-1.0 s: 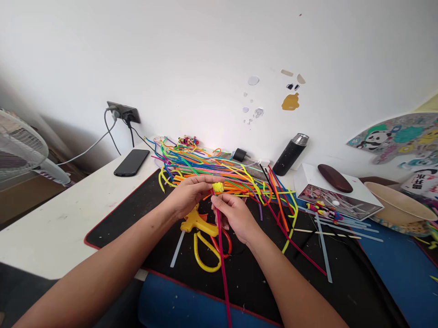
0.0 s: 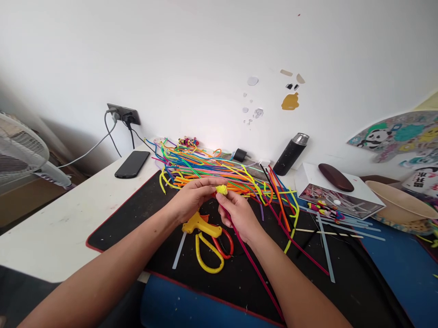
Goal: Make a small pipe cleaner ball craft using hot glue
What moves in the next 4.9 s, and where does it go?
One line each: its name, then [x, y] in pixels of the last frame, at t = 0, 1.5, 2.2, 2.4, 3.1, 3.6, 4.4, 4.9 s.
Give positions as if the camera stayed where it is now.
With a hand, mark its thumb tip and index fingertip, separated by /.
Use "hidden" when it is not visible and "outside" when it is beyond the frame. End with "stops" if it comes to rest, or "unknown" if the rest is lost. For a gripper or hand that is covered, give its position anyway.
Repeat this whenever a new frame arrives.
left hand: [220, 188]/[226, 183] [218, 198]/[225, 184] [218, 200]/[225, 186] stops

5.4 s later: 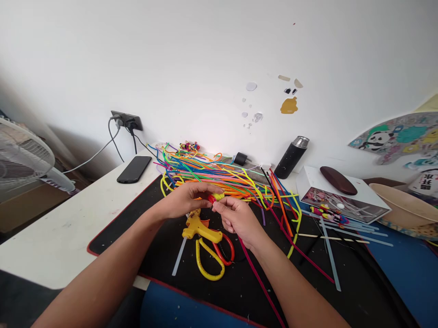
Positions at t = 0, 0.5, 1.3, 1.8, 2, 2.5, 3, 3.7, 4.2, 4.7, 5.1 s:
long magenta pipe cleaner: [249, 261] [251, 262] [251, 264] [248, 259] [249, 258] [252, 265] [254, 269] [253, 265] [256, 266] [257, 271] [251, 261]
left hand: [213, 205]/[224, 194] [213, 207]/[223, 197] [211, 208]/[222, 198] [211, 200]/[219, 188] [211, 199]/[218, 188] [213, 201]/[220, 191] [214, 204]/[221, 194] [214, 205]/[222, 194] [216, 195]/[223, 191] [217, 197]/[223, 192] [216, 191]/[220, 185]
right hand: [213, 201]/[216, 210] [212, 203]/[214, 213] [214, 200]/[215, 214] [217, 195]/[217, 206] [216, 198]/[219, 200] [215, 203]/[216, 200] [215, 203]/[214, 202] [215, 203]/[213, 202] [217, 202]/[213, 201] [215, 204]/[212, 203] [216, 200]/[216, 199]

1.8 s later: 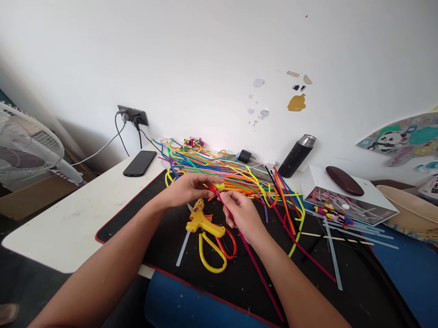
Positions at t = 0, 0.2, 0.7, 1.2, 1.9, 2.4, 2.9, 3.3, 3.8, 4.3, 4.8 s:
long magenta pipe cleaner: [250, 254] [251, 253] [254, 260] [256, 264] [255, 261] [258, 261] [259, 266] [253, 256] [249, 252] stops
left hand: [215, 195]/[223, 185] [215, 195]/[222, 184] [217, 197]/[224, 187] [217, 200]/[225, 190] [217, 200]/[225, 190] [220, 191]/[227, 187] [221, 192]/[226, 188] [220, 187]/[224, 181] stops
right hand: [221, 191]/[221, 202] [220, 193]/[222, 196] [219, 199]/[220, 196] [219, 199]/[217, 197] [219, 199]/[216, 197] [220, 198]/[217, 196] [219, 200]/[216, 198] [220, 196]/[220, 195] stops

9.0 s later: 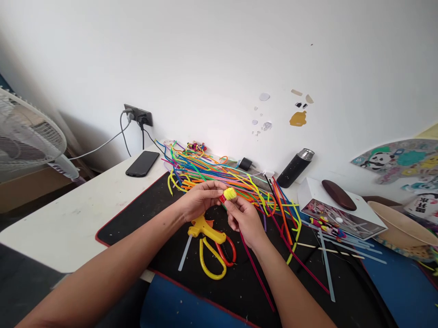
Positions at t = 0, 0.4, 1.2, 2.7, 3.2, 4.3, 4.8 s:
left hand: [225, 193]/[225, 188] [224, 193]/[225, 192] [224, 196]/[225, 192] [222, 208]/[227, 194] [222, 205]/[224, 192] stops

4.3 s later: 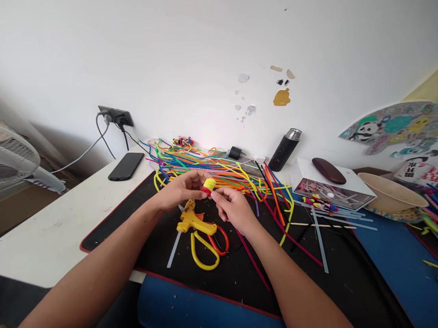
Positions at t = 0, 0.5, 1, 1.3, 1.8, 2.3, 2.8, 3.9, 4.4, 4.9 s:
long magenta pipe cleaner: [242, 239] [238, 235] [239, 235] [239, 239] [241, 244] [242, 243] [242, 243] [234, 243] [227, 241] [233, 247]
left hand: [208, 196]/[210, 181] [210, 194]/[212, 178] [213, 196]/[216, 180] [212, 197]/[217, 181] [211, 199]/[218, 181] [212, 192]/[206, 191] [210, 186]/[204, 190] [207, 193]/[216, 182] [198, 180]/[211, 181] [197, 181]/[211, 185]
right hand: [210, 191]/[212, 199] [212, 190]/[210, 194] [212, 191]/[214, 196] [210, 191]/[212, 197] [211, 190]/[215, 197] [212, 189]/[215, 195] [212, 189]/[216, 196] [208, 191]/[210, 202] [200, 200]/[198, 211] [196, 203]/[195, 217]

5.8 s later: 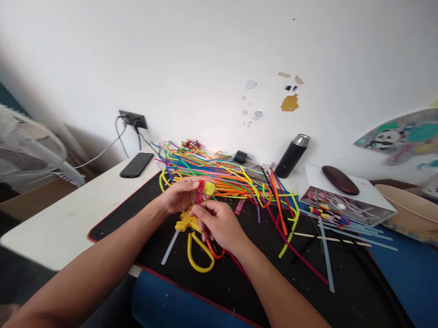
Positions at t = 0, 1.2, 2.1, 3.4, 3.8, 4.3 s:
yellow coiled pipe cleaner craft: [208, 189] [206, 185] [206, 181] [204, 180] stops
left hand: [198, 185]/[211, 186] [198, 183]/[208, 184] [199, 183]/[205, 175] [198, 180]/[205, 171] stops
right hand: [189, 205]/[187, 218] [189, 205]/[190, 216] [193, 206]/[193, 216] [189, 209]/[196, 222] stops

